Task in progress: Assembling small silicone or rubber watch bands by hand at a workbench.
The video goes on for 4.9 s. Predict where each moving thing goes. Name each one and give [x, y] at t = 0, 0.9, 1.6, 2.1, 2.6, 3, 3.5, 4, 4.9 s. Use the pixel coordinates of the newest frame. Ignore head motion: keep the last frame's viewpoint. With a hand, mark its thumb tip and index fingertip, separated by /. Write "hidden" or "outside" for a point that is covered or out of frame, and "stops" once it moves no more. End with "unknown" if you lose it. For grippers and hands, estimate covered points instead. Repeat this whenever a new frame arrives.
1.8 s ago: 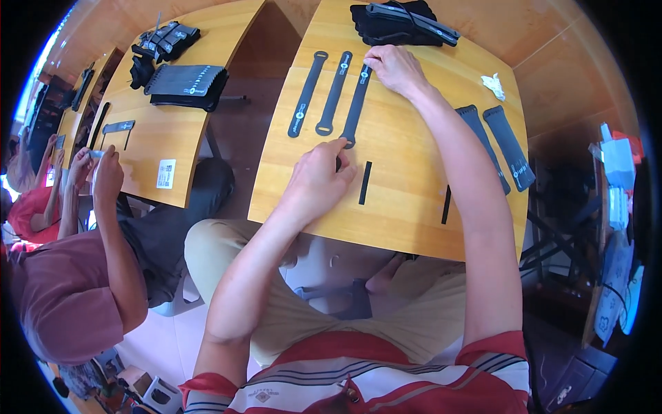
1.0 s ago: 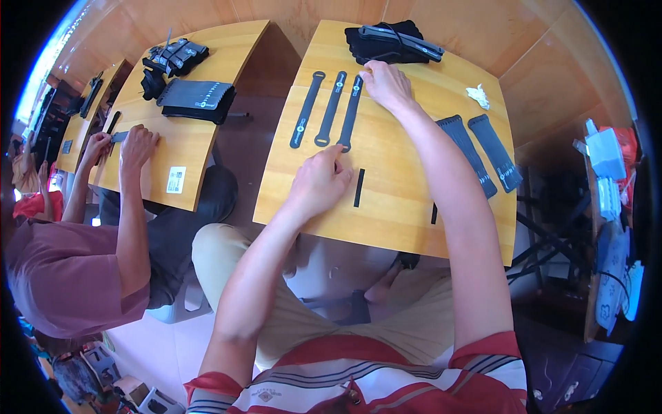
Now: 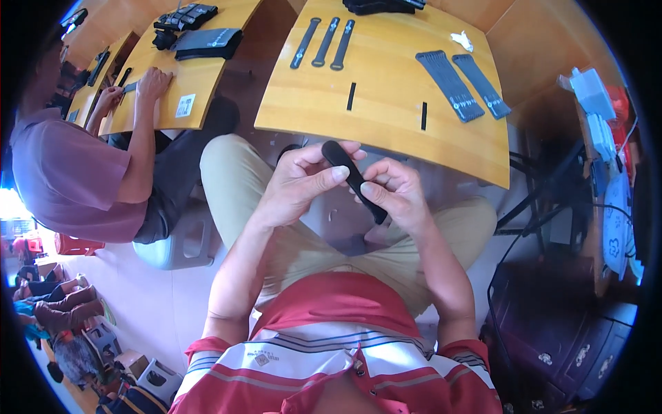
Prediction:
stack of black straps: [354, 180] [376, 219] [375, 223] [377, 223] [384, 213] [384, 208] [379, 210] [375, 204] [377, 212]
left hand: [341, 168]/[351, 142] [377, 233]/[377, 212] [378, 234]/[380, 214] [375, 233]/[372, 216] [376, 236]/[380, 219] [371, 232]/[376, 221] [367, 229]/[371, 221] [374, 232]/[374, 225] [366, 232]/[373, 230]
right hand: [362, 187]/[364, 181] [385, 220]/[379, 214] [387, 222]/[382, 219] [385, 229]/[382, 223] [384, 234]/[388, 230] [381, 231]/[389, 231] [378, 229]/[381, 221] [382, 231]/[382, 217] [374, 234]/[378, 226]

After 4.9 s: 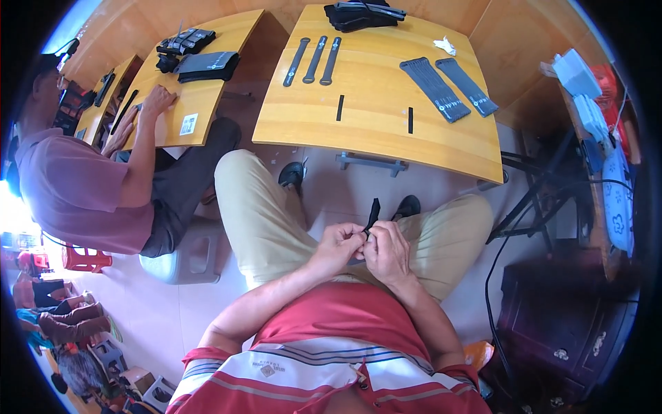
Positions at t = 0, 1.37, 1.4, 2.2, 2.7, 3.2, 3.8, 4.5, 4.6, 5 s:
dark gray strap with logo: hidden [479, 178] [500, 150] [366, 60] [358, 67] [344, 53] hidden hidden hidden hidden
stack of black straps: [373, 216] [354, 250] [346, 241] [354, 240] [354, 234] [352, 218] [352, 216] [334, 226] stops
left hand: [363, 236]/[371, 235] [314, 270]/[319, 268] [308, 270]/[313, 268] [323, 263]/[327, 260] [326, 259]/[328, 256] [331, 246]/[332, 249] [351, 239]/[356, 241] [345, 250]/[345, 248] stops
right hand: [371, 238]/[374, 229] [534, 149]/[529, 144] [545, 141]/[540, 134] [371, 27]/[371, 31] [359, 37]/[363, 39] [345, 140]/[349, 139] [363, 234]/[362, 227] [356, 252]/[356, 247] [356, 254]/[354, 248] [358, 260]/[353, 252]

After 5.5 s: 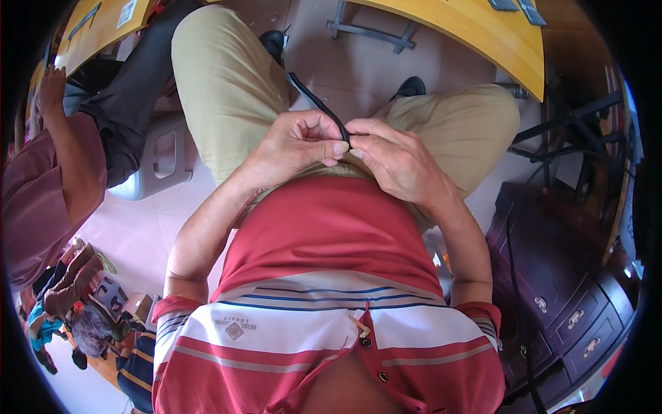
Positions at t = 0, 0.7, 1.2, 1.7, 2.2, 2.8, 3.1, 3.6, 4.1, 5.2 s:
stack of black straps: [323, 107] [326, 109] [328, 112] [335, 118] [337, 113] [339, 112] [334, 107] [333, 102] [329, 95] [340, 95]
right hand: [364, 154]/[357, 144] [361, 144]/[359, 133] [357, 144]/[361, 135] [358, 147]/[362, 139] [359, 142]/[356, 137] [359, 146]/[360, 140] [362, 147]/[359, 141] [362, 146]/[360, 137] [357, 142]/[356, 132] [354, 143]/[356, 139]

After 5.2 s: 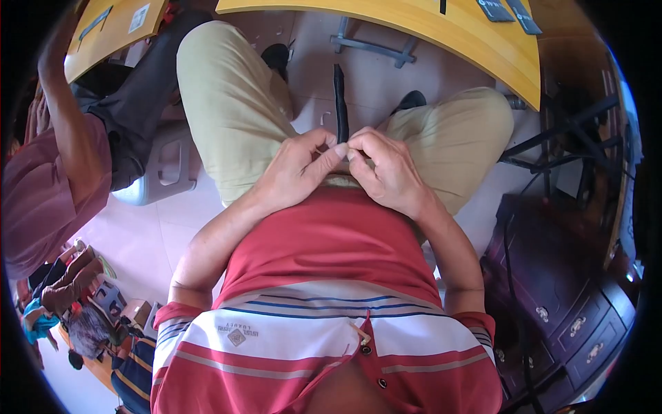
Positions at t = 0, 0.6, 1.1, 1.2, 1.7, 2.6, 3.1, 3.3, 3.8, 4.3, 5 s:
stack of black straps: [341, 108] [347, 113] [343, 109] [342, 107] [337, 114] [338, 131] [329, 112] [328, 112] [337, 117] [373, 133] [319, 136]
left hand: [342, 152]/[331, 157] [340, 151]/[332, 153] [337, 149]/[332, 152] [337, 148]/[335, 151] [336, 153]/[329, 158] [341, 159]/[334, 167] [340, 151]/[332, 158] [341, 150]/[333, 157] [348, 149]/[341, 162] [340, 167]/[330, 175] [291, 180]/[287, 185]
right hand: [354, 154]/[356, 150] [355, 156]/[359, 151] [350, 156]/[357, 152] [350, 156]/[358, 152] [349, 158]/[356, 155] [354, 159]/[356, 159] [351, 148]/[350, 137] [355, 146]/[353, 142] [354, 145]/[352, 148] [430, 100]/[431, 102] unknown

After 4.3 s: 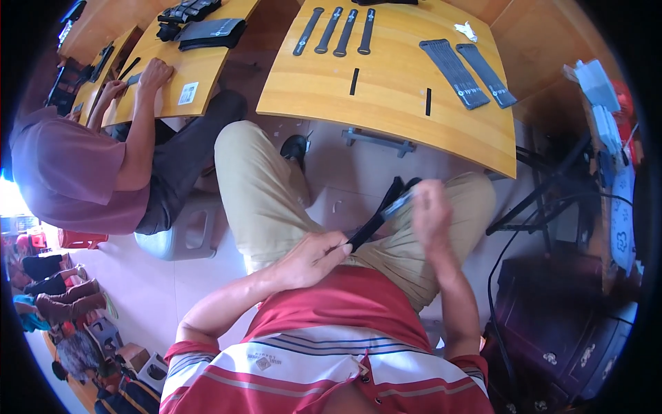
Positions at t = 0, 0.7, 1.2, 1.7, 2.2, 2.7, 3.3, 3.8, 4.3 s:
dark gray strap with logo: [391, 209] [512, 59] [412, 49] [393, 36] [405, 26] [400, 52] [393, 51] [388, 37] [388, 37]
stack of black straps: [372, 221] [331, 224] [332, 211] [335, 206] [334, 205] [335, 204] [334, 202] [334, 200] [342, 195]
left hand: [347, 249]/[339, 255] [308, 258]/[304, 263] [319, 240]/[312, 247] [320, 238]/[318, 241] [321, 236]/[318, 241] [321, 235]/[318, 239] [321, 234]/[317, 239] [325, 231]/[320, 238] [350, 232]/[343, 239]
right hand: [417, 190]/[418, 192] [529, 62]/[522, 60] [443, 17]/[440, 21] [405, 2]/[406, 4] outside [399, 12]/[399, 13] [388, 14]/[391, 16] [381, 68]/[381, 69] [357, 225]/[353, 216]

